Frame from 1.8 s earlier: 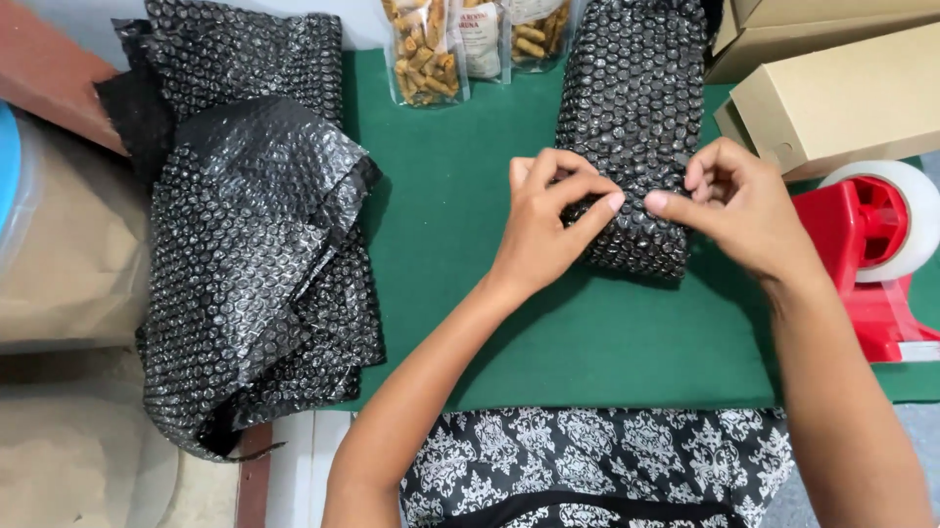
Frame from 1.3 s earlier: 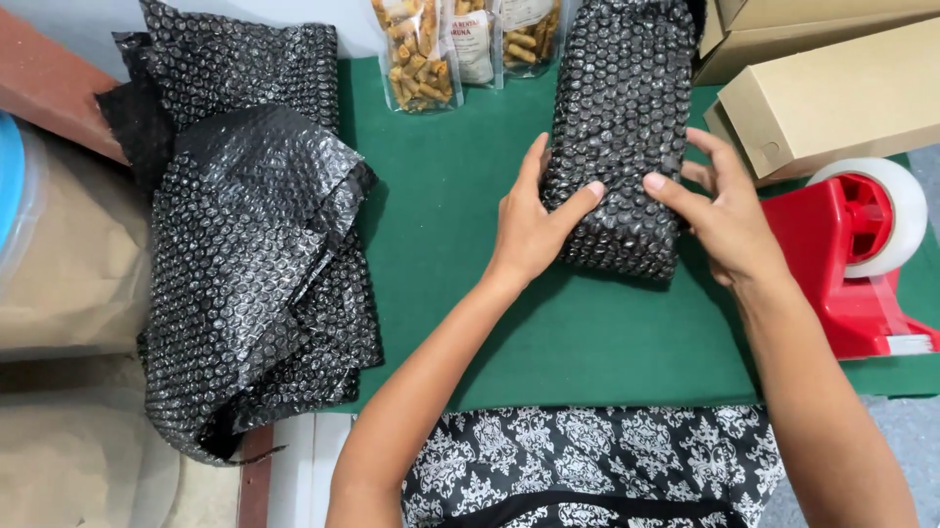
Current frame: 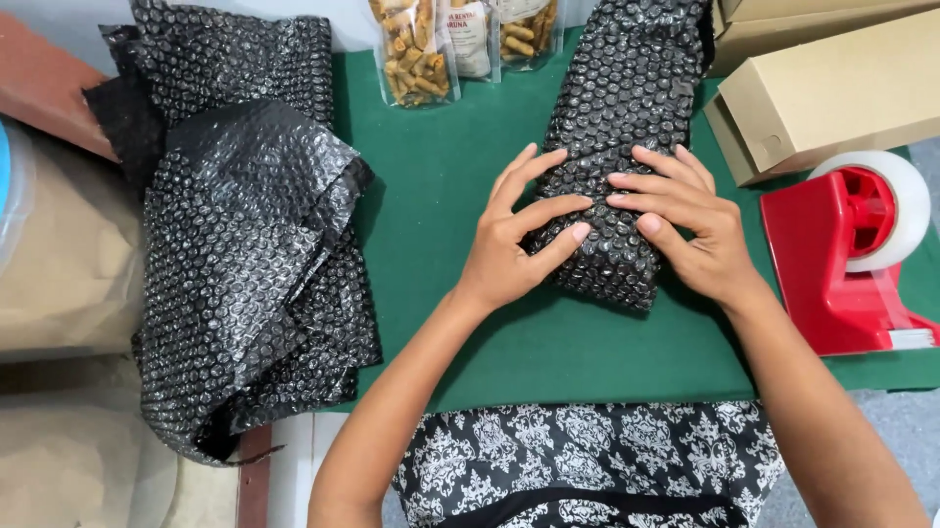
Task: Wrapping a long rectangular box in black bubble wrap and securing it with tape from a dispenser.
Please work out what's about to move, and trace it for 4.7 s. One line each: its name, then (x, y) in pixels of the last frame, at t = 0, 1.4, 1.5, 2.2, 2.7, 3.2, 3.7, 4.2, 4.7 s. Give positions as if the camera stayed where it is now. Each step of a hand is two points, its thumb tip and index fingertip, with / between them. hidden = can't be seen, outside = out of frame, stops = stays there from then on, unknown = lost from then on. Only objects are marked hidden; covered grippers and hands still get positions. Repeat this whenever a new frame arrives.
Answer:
long box wrapped in black bubble wrap: (620, 150) (628, 142) (626, 141) (626, 142) (626, 140) (624, 138) (630, 129) (634, 125) (621, 126)
left hand: (584, 228)/(589, 203) (575, 226)/(589, 196) (573, 225)/(587, 195) (574, 224)/(588, 194) (573, 225)/(587, 195) (588, 231)/(608, 208) (613, 252)/(635, 217) (607, 222)/(565, 125) (540, 244)/(508, 220)
right hand: (641, 216)/(612, 201) (693, 187)/(661, 159) (693, 185)/(659, 161) (690, 184)/(659, 162) (670, 199)/(668, 152) (630, 222)/(667, 181) (666, 195)/(648, 162) (618, 229)/(657, 152) (607, 204)/(640, 155)

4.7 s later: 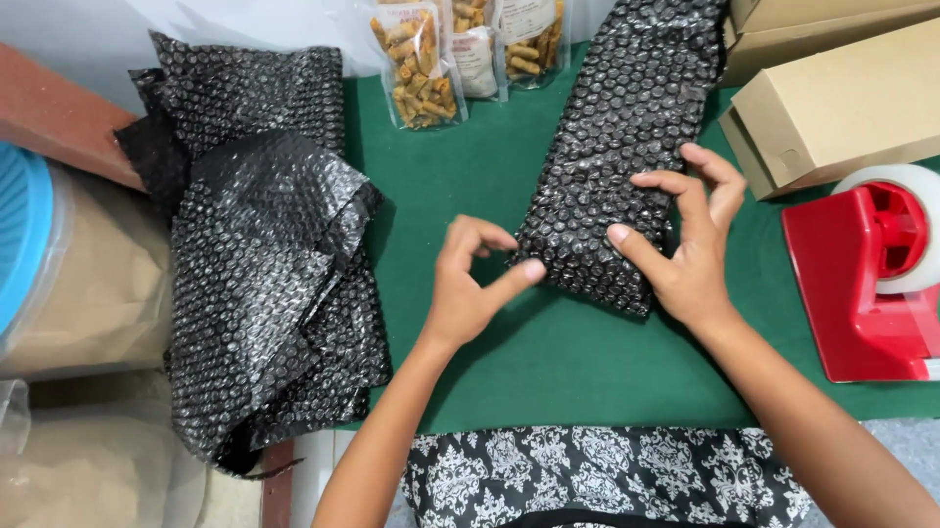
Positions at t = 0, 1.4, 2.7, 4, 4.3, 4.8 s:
long box wrapped in black bubble wrap: (621, 153) (636, 152) (647, 146) (637, 138) (639, 129) (658, 127)
left hand: (542, 271)/(511, 246) (599, 228)/(621, 192) (585, 194)/(563, 182) (623, 252)/(589, 188) (621, 250)/(590, 184) (626, 244)/(605, 182)
right hand: (609, 231)/(642, 181) (642, 295)/(669, 285) (647, 252)/(628, 224) (889, 290)/(890, 293) (910, 303)/(927, 304) (932, 342)/(925, 338)

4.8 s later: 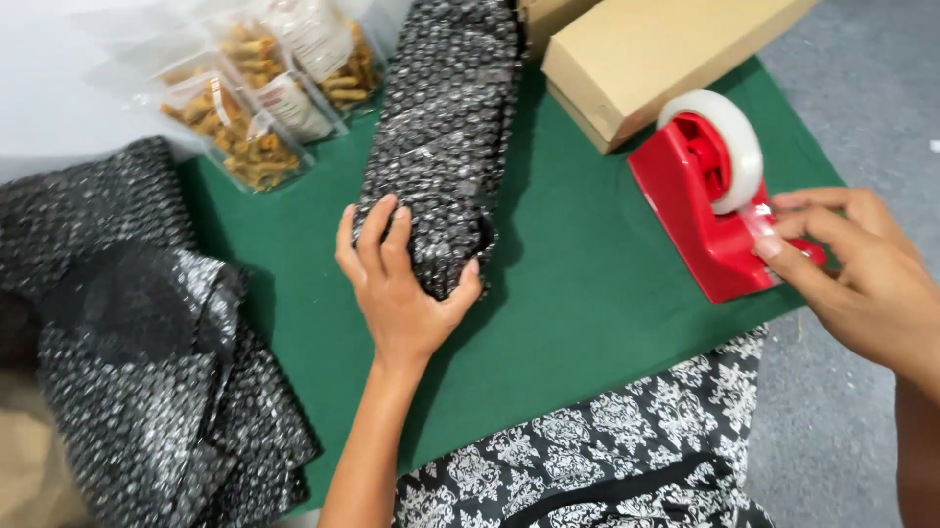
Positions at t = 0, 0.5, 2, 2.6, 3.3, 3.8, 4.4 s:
long box wrapped in black bubble wrap: (444, 139) (447, 139) (418, 166) (375, 193) stops
strip of clear tape: hidden (783, 226) hidden (501, 146) (465, 201) (457, 208) (451, 220)
left hand: (468, 254)/(408, 212) (468, 254)/(411, 210) (433, 264)/(399, 219) (455, 288)/(422, 243) (424, 243)/(427, 229) (423, 237)/(426, 229) (413, 241)/(426, 247)
right hand: (767, 250)/(765, 246) (811, 247)/(812, 263) (756, 229)/(739, 217) (485, 180)/(493, 161) (450, 210)/(454, 205) (436, 217)/(443, 211) (437, 240)/(436, 214)

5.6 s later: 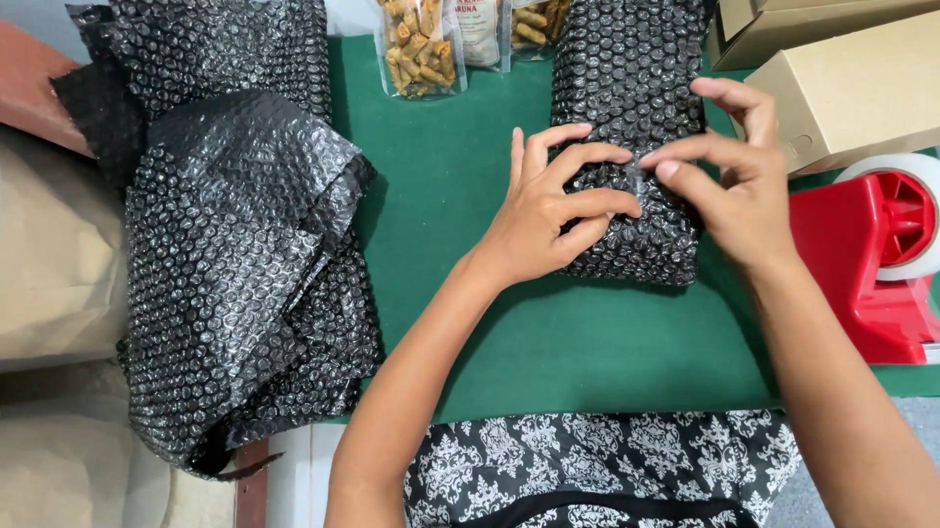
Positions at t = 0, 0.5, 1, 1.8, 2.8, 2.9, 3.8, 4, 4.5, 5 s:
long box wrapped in black bubble wrap: (627, 125) (630, 124) (638, 124) (643, 118) (642, 114) (645, 117) (645, 119) stops
left hand: (603, 210)/(632, 221) (613, 201)/(637, 199) (587, 172)/(583, 160) (572, 258)/(553, 254) (612, 248)/(549, 250) (595, 212)/(551, 235) (641, 166)/(566, 99) (668, 181)/(567, 99) (659, 151)/(567, 100) (654, 128)/(559, 75)
right hand: (661, 162)/(657, 157) (682, 156)/(656, 141) (715, 160)/(726, 157) (679, 269)/(712, 245) (685, 207)/(708, 195) (710, 169)/(720, 166) (647, 127)/(722, 42) (658, 125)/(726, 41) (652, 136)/(715, 47) (672, 131)/(734, 46)

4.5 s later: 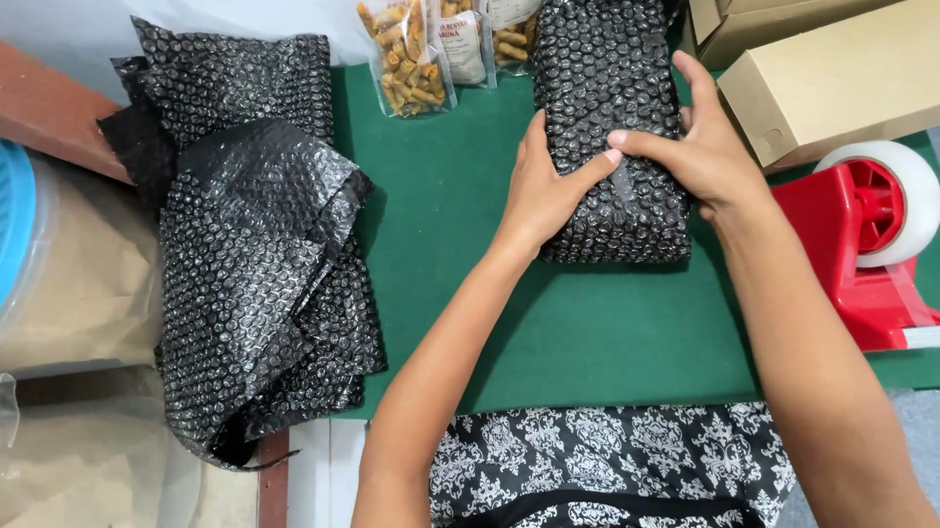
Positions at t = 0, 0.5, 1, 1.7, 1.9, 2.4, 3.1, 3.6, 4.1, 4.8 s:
long box wrapped in black bubble wrap: (609, 123) (612, 124) (613, 125) (607, 143) (585, 146) (580, 170) (578, 184) (566, 205) (591, 196) (598, 172)
left hand: (614, 152)/(539, 111) (608, 131)/(529, 89) (607, 129)/(540, 85) (643, 143)/(540, 78) (632, 185)/(549, 74) (525, 241)/(570, 108) (563, 272)/(585, 155) (535, 268)/(456, 225) (548, 147)/(511, 97) (600, 344)/(609, 277)
right hand: (612, 138)/(672, 54) (629, 133)/(689, 52) (614, 134)/(675, 57) (664, 146)/(640, 114) (649, 197)/(622, 184) (741, 196)/(778, 168) (743, 177)/(816, 132) (628, 163)/(618, 132) (636, 225)/(676, 234) (684, 246)/(695, 218)

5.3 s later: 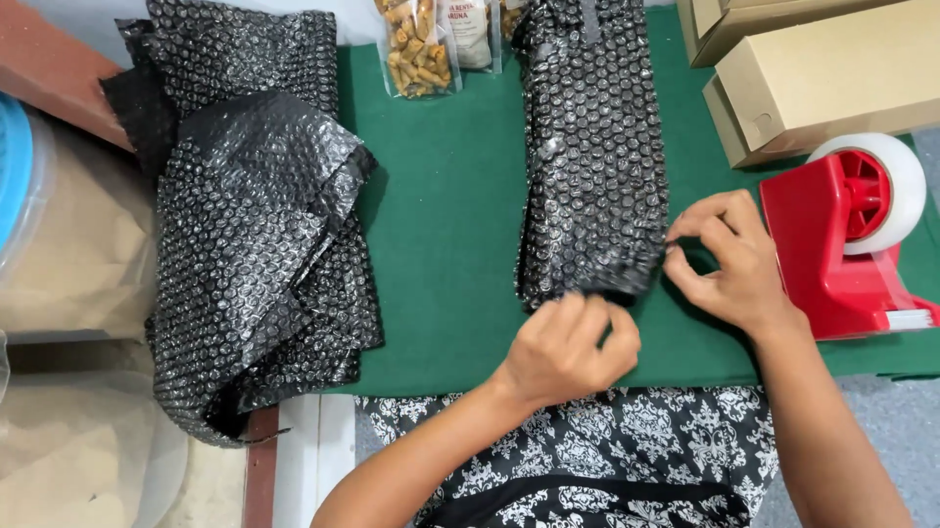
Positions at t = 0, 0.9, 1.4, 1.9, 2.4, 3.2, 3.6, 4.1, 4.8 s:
left hand: (614, 329)/(610, 317) (687, 396)/(695, 364) (583, 61)/outside (551, 111)/(559, 57) (604, 340)/(594, 275) (581, 282)/(583, 251) (521, 240)/(546, 234) (564, 265)/(561, 235) (610, 279)/(608, 271)
right hand: (676, 237)/(675, 235) (720, 178)/(689, 171) (606, 47)/outside (651, 81)/(636, 50) (635, 244)/(626, 240) (612, 217)/(629, 221) (579, 250)/(567, 245) (558, 274)/(578, 255) (665, 235)/(712, 203)

